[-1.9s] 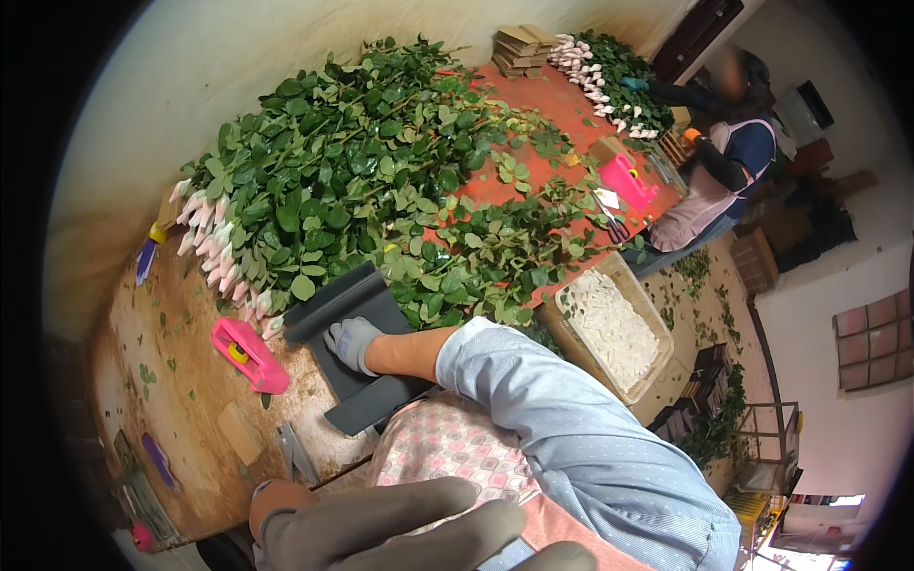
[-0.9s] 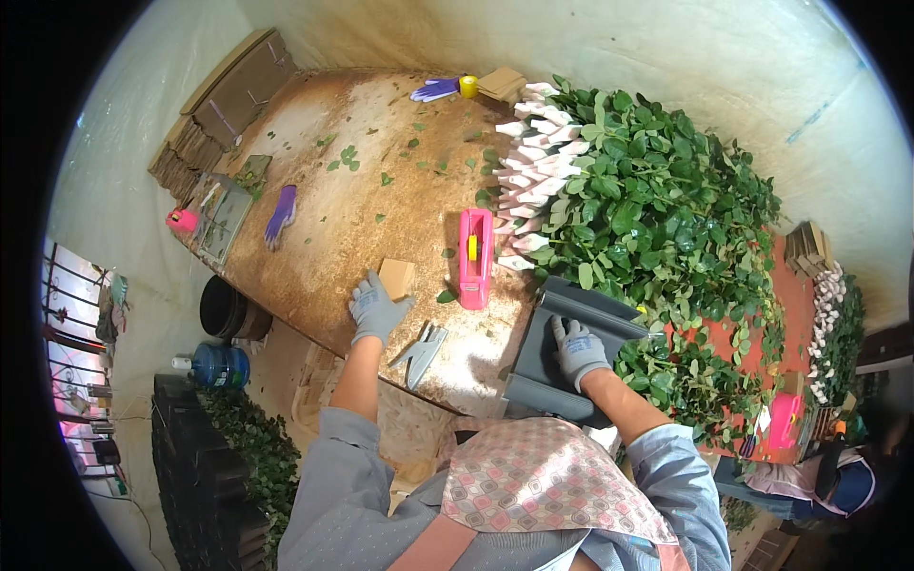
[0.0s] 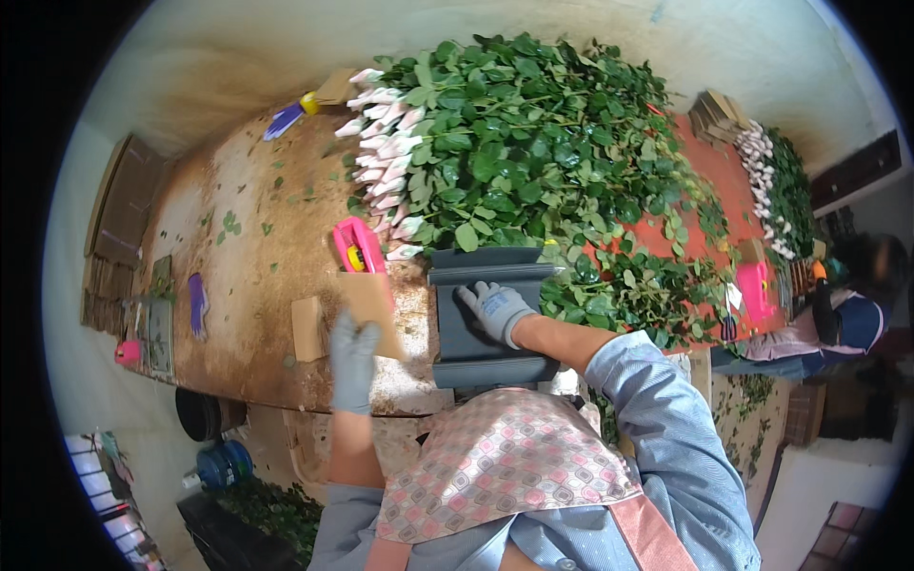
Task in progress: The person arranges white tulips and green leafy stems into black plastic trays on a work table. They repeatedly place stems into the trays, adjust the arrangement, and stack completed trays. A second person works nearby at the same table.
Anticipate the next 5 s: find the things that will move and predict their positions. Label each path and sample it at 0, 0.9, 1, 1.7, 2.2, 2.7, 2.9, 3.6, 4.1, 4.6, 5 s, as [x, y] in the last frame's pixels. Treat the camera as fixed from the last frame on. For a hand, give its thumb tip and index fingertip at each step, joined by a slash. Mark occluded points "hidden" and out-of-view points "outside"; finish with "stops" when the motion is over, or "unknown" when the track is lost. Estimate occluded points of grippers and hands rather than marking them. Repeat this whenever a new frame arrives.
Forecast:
small brown cardboard piece: [371, 314] [467, 323] stops
leafy long-stemmed rose: hidden hidden hidden hidden [538, 185] [552, 156] [557, 102] [569, 152] [568, 137] [608, 122] [562, 301]
white mesh bud sleeve: hidden hidden hidden hidden hidden [422, 184] [409, 109] [492, 199] [441, 188] [510, 122] [444, 326]
left hand: [376, 322]/[364, 295] [445, 353]/[447, 334] [465, 374]/[468, 348] [473, 377]/[470, 349] [470, 377]/[469, 350] [469, 375]/[469, 349] [469, 373]/[468, 347] [477, 372]/[469, 359] [471, 373]/[469, 346] [463, 372]/[462, 341] [472, 377]/[466, 355]
right hand: [478, 317]/[465, 289] [476, 314]/[482, 316] [478, 312]/[484, 314] [467, 328]/[463, 310] [524, 198]/[517, 180] [564, 159]/[564, 143] [582, 121]/[584, 102] [579, 138]/[575, 121] [586, 147]/[585, 124] [641, 107]/[638, 93] [584, 296]/[580, 279]

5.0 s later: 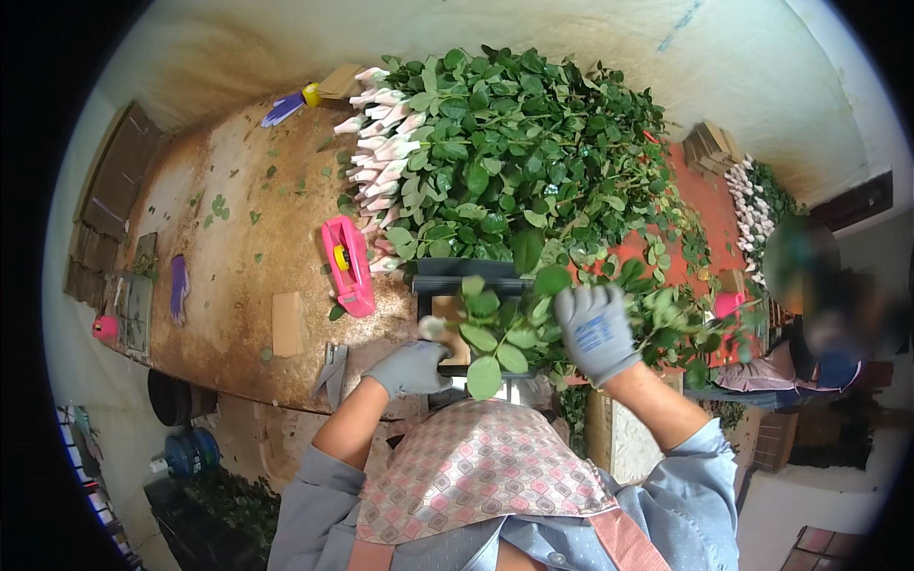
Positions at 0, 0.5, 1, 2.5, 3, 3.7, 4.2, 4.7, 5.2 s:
leafy long-stemmed rose: [550, 317] [546, 339] [534, 353] [548, 352] [538, 366] [549, 352] [547, 353] stops
leafy long-stemmed rose: hidden hidden hidden hidden hidden [589, 154] [564, 199] [571, 198] [603, 238]
white mesh bud sleeve: [431, 328] [446, 331] [441, 352] hidden hidden hidden hidden hidden hidden
white mesh bud sleeve: hidden hidden hidden hidden hidden hidden [418, 189] [448, 227] [486, 235]
left hand: [452, 383]/[448, 360] [451, 382]/[451, 354] [427, 367]/[438, 355] [440, 402]/[442, 359] [445, 379]/[458, 365] [447, 378]/[455, 367] [459, 375]/[460, 367] [453, 374]/[459, 369] [447, 377]/[458, 365]
right hand: [572, 314]/[569, 297] [563, 338]/[567, 327] [461, 351]/[451, 342] [462, 357]/[462, 358] [458, 301]/[451, 289] [539, 187]/[537, 181] [600, 208]/[599, 196] [623, 192]/[617, 188] [641, 243]/[638, 236]

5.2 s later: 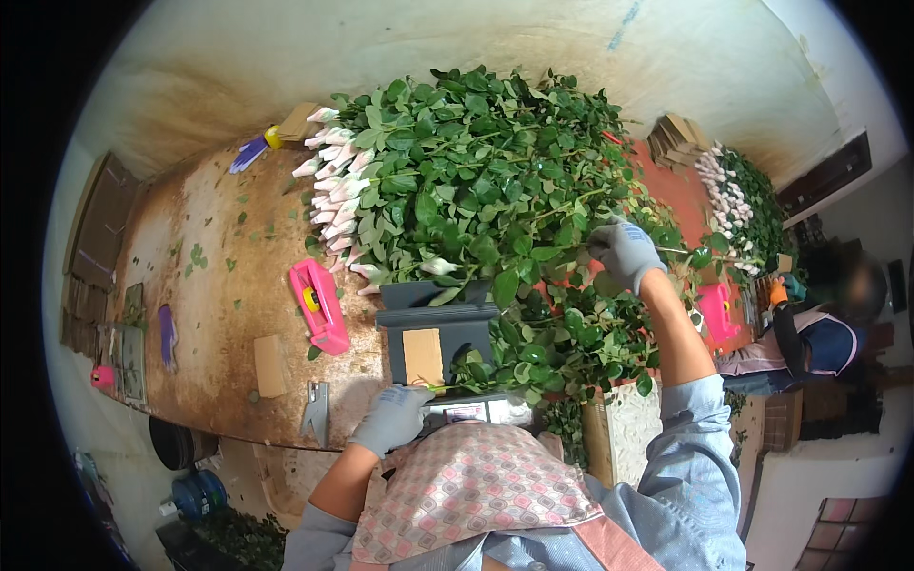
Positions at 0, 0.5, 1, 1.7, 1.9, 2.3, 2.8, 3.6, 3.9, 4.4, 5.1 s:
leafy long-stemmed rose: [557, 251] [528, 351] [526, 350] [512, 361] [511, 360] [510, 357] [506, 356] [520, 353] [519, 365] [523, 359] [511, 366]
leafy long-stemmed rose: hidden hidden hidden hidden hidden hidden hidden hidden [492, 225] [521, 212] [465, 148]
white mesh bud sleeve: [438, 266] [408, 361] [418, 354] [413, 378] [413, 377] [409, 377] hidden hidden hidden hidden hidden
left hand: [421, 409]/[430, 396] [428, 408]/[426, 398] [418, 409]/[430, 396] [400, 387]/[397, 375] [392, 391]/[392, 381] [377, 386]/[380, 383] [373, 441]/[366, 397] [424, 420]/[429, 386] [424, 415]/[429, 385] [425, 409]/[427, 385] [417, 413]/[420, 391]
right hand: [597, 250]/[593, 243] [578, 353]/[579, 344] [441, 364]/[437, 349] [434, 378]/[419, 364] [432, 378]/[422, 361] [430, 372]/[421, 360] [435, 379]/[432, 373] [428, 373]/[423, 366] [480, 237]/[477, 221] [520, 228]/[515, 218] [444, 176]/[439, 159]

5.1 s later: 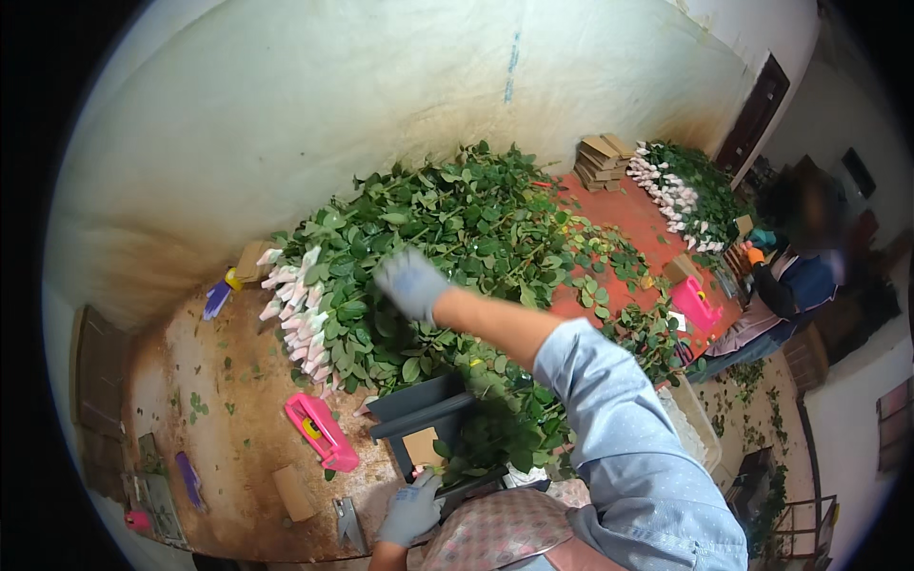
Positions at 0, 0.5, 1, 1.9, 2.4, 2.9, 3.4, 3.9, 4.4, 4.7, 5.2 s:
leafy long-stemmed rose: [407, 250] [405, 225] [405, 225] hidden hidden hidden hidden hidden hidden hidden hidden
leafy long-stemmed rose: hidden [470, 332] [502, 410] [513, 416] [507, 418] [504, 419] [510, 414] [510, 423] [510, 416] [514, 415] hidden
leafy long-stemmed rose: hidden hidden hidden hidden hidden hidden hidden [423, 249] [414, 295] [472, 248] [512, 404]
white mesh bud sleeve: hidden [361, 367] [391, 468] [419, 461] [420, 459] [367, 469] stops
left hand: [439, 502]/[436, 483] [442, 498]/[441, 482] [447, 498]/[443, 484] [447, 504]/[442, 479] [406, 464]/[400, 458] [439, 498]/[440, 473] [449, 501]/[435, 464] stops
right hand: [393, 287]/[384, 272] [481, 329]/[480, 326] [534, 398]/[519, 392] [442, 453]/[433, 448] [438, 454]/[427, 447] [436, 460]/[429, 451] [432, 453]/[431, 451] [411, 266]/[404, 246] [415, 296]/[407, 286] [483, 238]/[479, 233] [525, 399]/[521, 392]

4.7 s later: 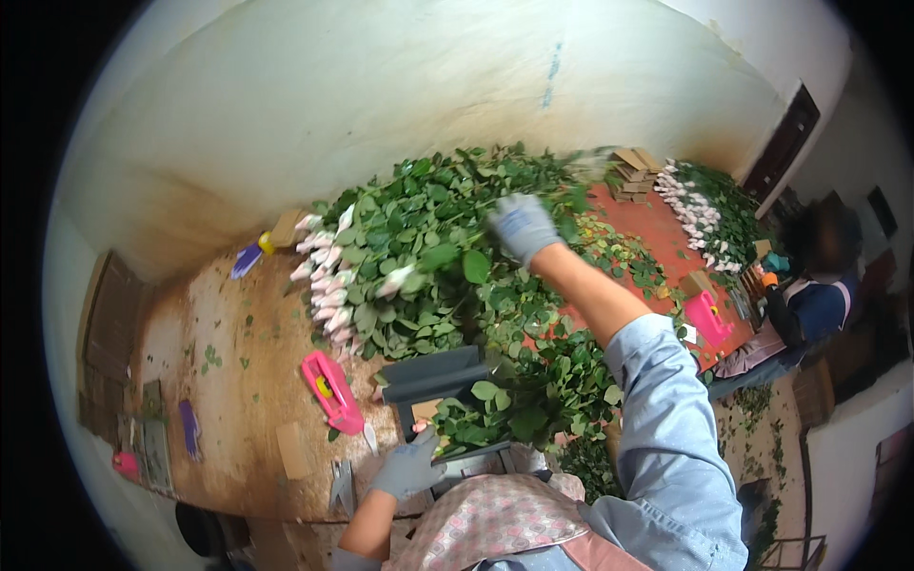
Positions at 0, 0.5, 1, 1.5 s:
leafy long-stemmed rose: [493, 236] [516, 388] [505, 389] [512, 395]
left hand: [445, 469]/[437, 440] [447, 471]/[440, 441] [450, 475]/[440, 445] [436, 448]/[428, 425]
right hand: [503, 228]/[500, 223] [529, 384]/[526, 378] [462, 420]/[452, 407] [437, 421]/[428, 413]

